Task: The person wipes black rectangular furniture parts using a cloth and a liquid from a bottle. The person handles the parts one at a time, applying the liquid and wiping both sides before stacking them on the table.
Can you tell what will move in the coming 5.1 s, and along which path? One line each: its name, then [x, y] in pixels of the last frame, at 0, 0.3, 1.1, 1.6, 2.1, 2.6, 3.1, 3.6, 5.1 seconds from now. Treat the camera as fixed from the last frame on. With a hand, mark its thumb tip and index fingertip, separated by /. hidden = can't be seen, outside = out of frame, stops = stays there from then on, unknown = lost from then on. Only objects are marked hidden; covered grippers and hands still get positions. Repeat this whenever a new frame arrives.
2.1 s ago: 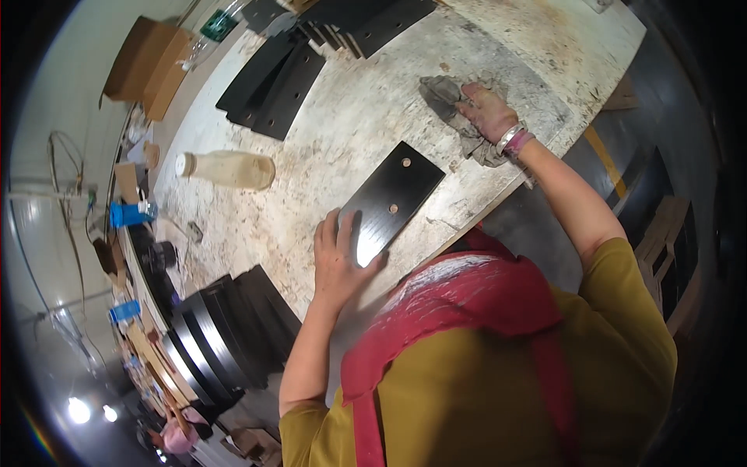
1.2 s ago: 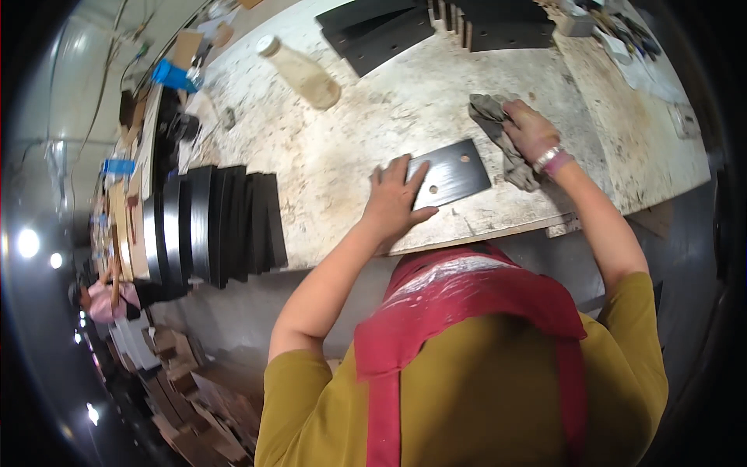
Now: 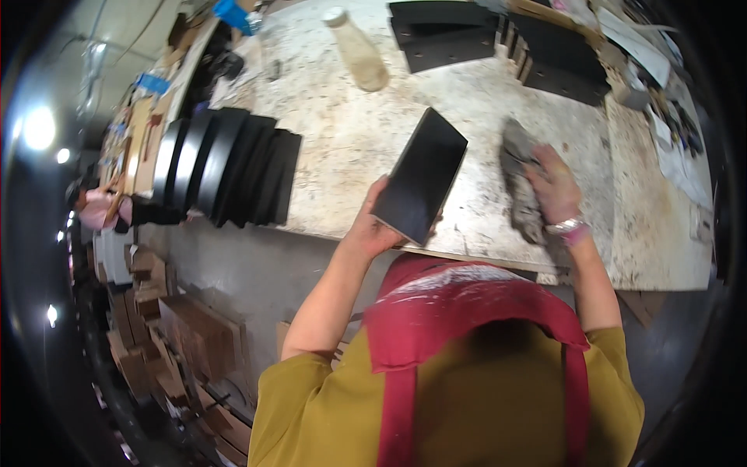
grey wiping cloth: [519, 175] [451, 153] [500, 158] [500, 192] [453, 215] [458, 197] [518, 179] [511, 180] [462, 151]
black rectangular panel with holes: [420, 175] [431, 205] [430, 166] [491, 151] [399, 150] [179, 149] hidden hidden hidden
black rectangular panel with holes: [449, 50] [449, 50] [449, 50] [449, 50] [449, 50] [449, 50] [449, 50] [461, 62] [452, 183]
left hand: [392, 181]/[428, 182] [406, 196]/[441, 195] [392, 170]/[388, 159] [484, 164]/[486, 132] [397, 209]/[404, 135] [199, 175]/[174, 140] [271, 118]/[259, 79] [426, 73]/[415, 64] [421, 177]/[426, 167]
right hand: [521, 174]/[524, 155] [462, 164]/[457, 154] [496, 144]/[500, 122] [491, 177]/[497, 163] [434, 180]/[430, 174] [469, 172]/[475, 158] [526, 194]/[545, 174] [531, 190]/[544, 174] [450, 157]/[447, 155]

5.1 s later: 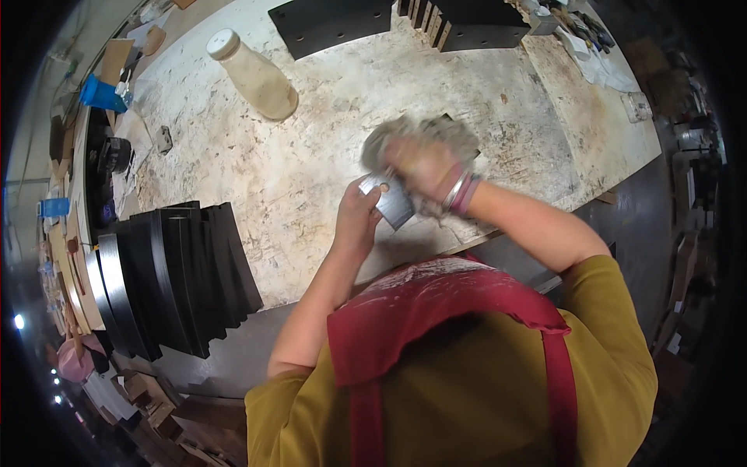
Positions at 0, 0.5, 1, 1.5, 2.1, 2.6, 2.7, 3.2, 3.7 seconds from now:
grey wiping cloth: [411, 146] [480, 138] [551, 72] [495, 165] [542, 138] [502, 146] [456, 153] [446, 155] [423, 147]
black rectangular panel with holes: [411, 181] [431, 173] [414, 177] stops
left hand: [379, 190]/[379, 177] [420, 156]/[417, 140] [458, 57]/[482, 42] [459, 126]/[460, 119] [598, 16]/[596, 12] [408, 115]/[433, 127] [406, 107]/[433, 113] [403, 129]/[413, 123] [376, 128]/[378, 132]
right hand: [402, 158]/[397, 157] [534, 130]/[503, 102] [616, 134]/[607, 113] [540, 139]/[524, 126] [523, 175]/[529, 126] [538, 139]/[506, 106] [520, 152]/[492, 124] [483, 140]/[449, 134] [472, 132]/[429, 129]

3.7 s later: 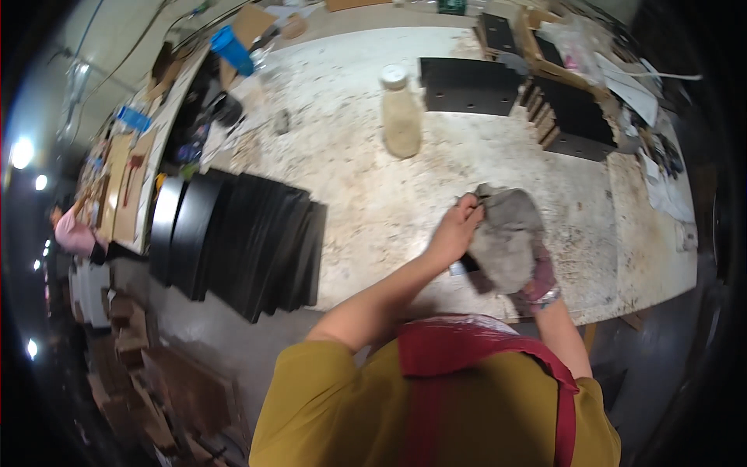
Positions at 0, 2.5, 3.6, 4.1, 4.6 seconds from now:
grey wiping cloth: [505, 233] [603, 243] [473, 212] [513, 203] [577, 251]
black rectangular panel with holes: [476, 271] [476, 271] [490, 242] [485, 246] [495, 242]
left hand: [476, 205]/[475, 209] [438, 231]/[418, 168] [453, 275]/[442, 220] [455, 274]/[442, 219] [461, 274]/[458, 215]
right hand: [545, 233]/[514, 220] [615, 260]/[609, 240] [480, 231]/[477, 229] [499, 234]/[496, 231] [583, 271]/[596, 250]

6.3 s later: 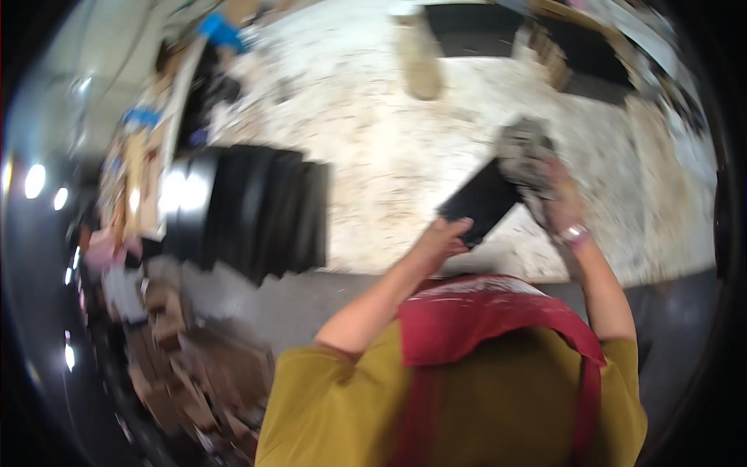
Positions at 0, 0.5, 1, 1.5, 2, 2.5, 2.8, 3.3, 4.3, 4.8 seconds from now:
grey wiping cloth: [525, 158] [548, 158] [541, 165] [546, 172] [547, 164] [558, 178] [548, 187] [547, 182] [527, 116] [486, 134]
translucent bottle with white cap: [419, 61] [419, 61] [419, 61] [419, 61] [360, 29] stops
black rectangular panel with holes: [482, 201] [227, 222] [249, 212] hidden hidden hidden hidden hidden hidden hidden
black rectangular panel with holes: [473, 35] [473, 35] [473, 35] [473, 35] [473, 35] [464, 36] [475, 40] [493, 50] [507, 176] [497, 176]
left hand: [461, 221]/[466, 221] [208, 270]/[208, 261] [253, 256]/[217, 239] [460, 26]/outside [352, 12]/[338, 12] [433, 49]/[407, 38] [439, 54]/[415, 43] [451, 59]/[446, 44] [474, 212]/[482, 197] [472, 205]/[462, 158]
right hand: [543, 185]/[535, 164] [560, 185]/[567, 156] [548, 195]/[556, 165] [549, 202]/[560, 175] [552, 193]/[555, 174] [570, 195]/[568, 184] [551, 206]/[565, 193] [554, 199]/[564, 188] [522, 137]/[515, 124] [520, 174]/[512, 155]

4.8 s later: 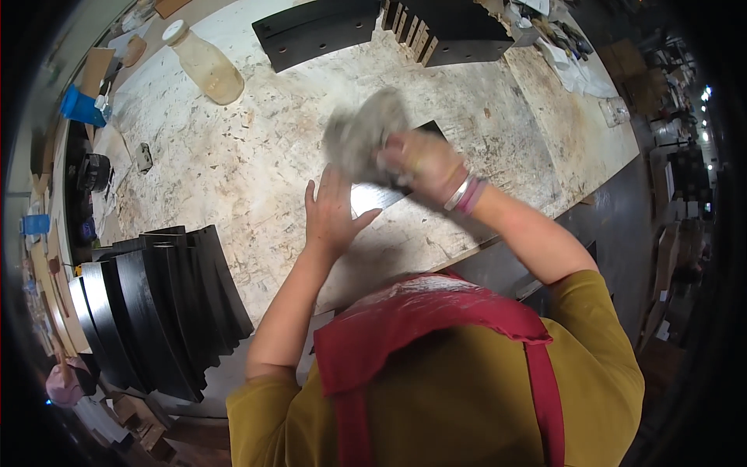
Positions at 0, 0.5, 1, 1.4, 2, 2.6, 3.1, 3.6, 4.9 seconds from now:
grey wiping cloth: [368, 134] [425, 138] [392, 114] [420, 105] [450, 97] [506, 114] [451, 106] [380, 206] [418, 160]
black rectangular panel with holes: [391, 173] [398, 174] [399, 175] [401, 173] [401, 169] [403, 154] [403, 183] [405, 178] [394, 187]
left hand: [374, 211]/[349, 167] [368, 221]/[356, 174] [377, 221]/[389, 202] [376, 224]/[390, 204] [374, 217]/[384, 202] [363, 187]/[370, 185] [346, 202]/[390, 216] [355, 212]/[378, 219] [359, 211]/[371, 215]
right hand: [414, 163]/[401, 147] [451, 165]/[447, 154] [402, 146]/[392, 140] [422, 135]/[418, 132] [454, 114]/[450, 111] [506, 126]/[507, 109] [450, 125]/[441, 119] [412, 213]/[398, 209] [428, 200]/[419, 193]

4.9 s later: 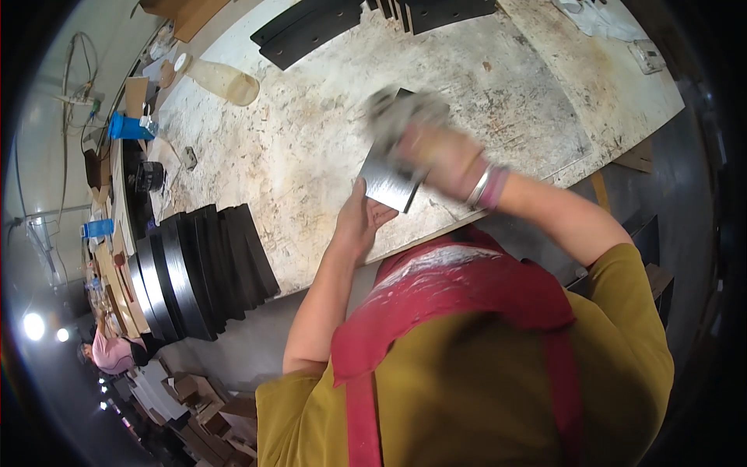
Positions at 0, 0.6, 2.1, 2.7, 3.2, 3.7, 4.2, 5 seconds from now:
grey wiping cloth: [403, 123] [383, 120] [462, 79] [472, 78] [434, 71] [386, 121] [398, 111] [447, 97]
black rectangular panel with holes: [400, 154] [398, 156] [182, 274] hidden hidden hidden hidden hidden
black rectangular panel with holes: [310, 34] [310, 34] [310, 34] [344, 93] [415, 148] [411, 151] [413, 151] [408, 148]
left hand: [362, 179]/[382, 183] [394, 208]/[352, 174] [271, 72]/[238, 64] [311, 114]/[318, 116] [370, 166]/[376, 165] [375, 169]/[382, 167] [375, 167]/[382, 162] [377, 143]/[370, 139]
right hand: [418, 159]/[411, 155] [411, 160]/[401, 150] [480, 107]/[478, 81] [482, 94]/[485, 76] [441, 94]/[436, 88] [417, 133]/[413, 131] [402, 138]/[398, 134] [458, 122]/[463, 97]

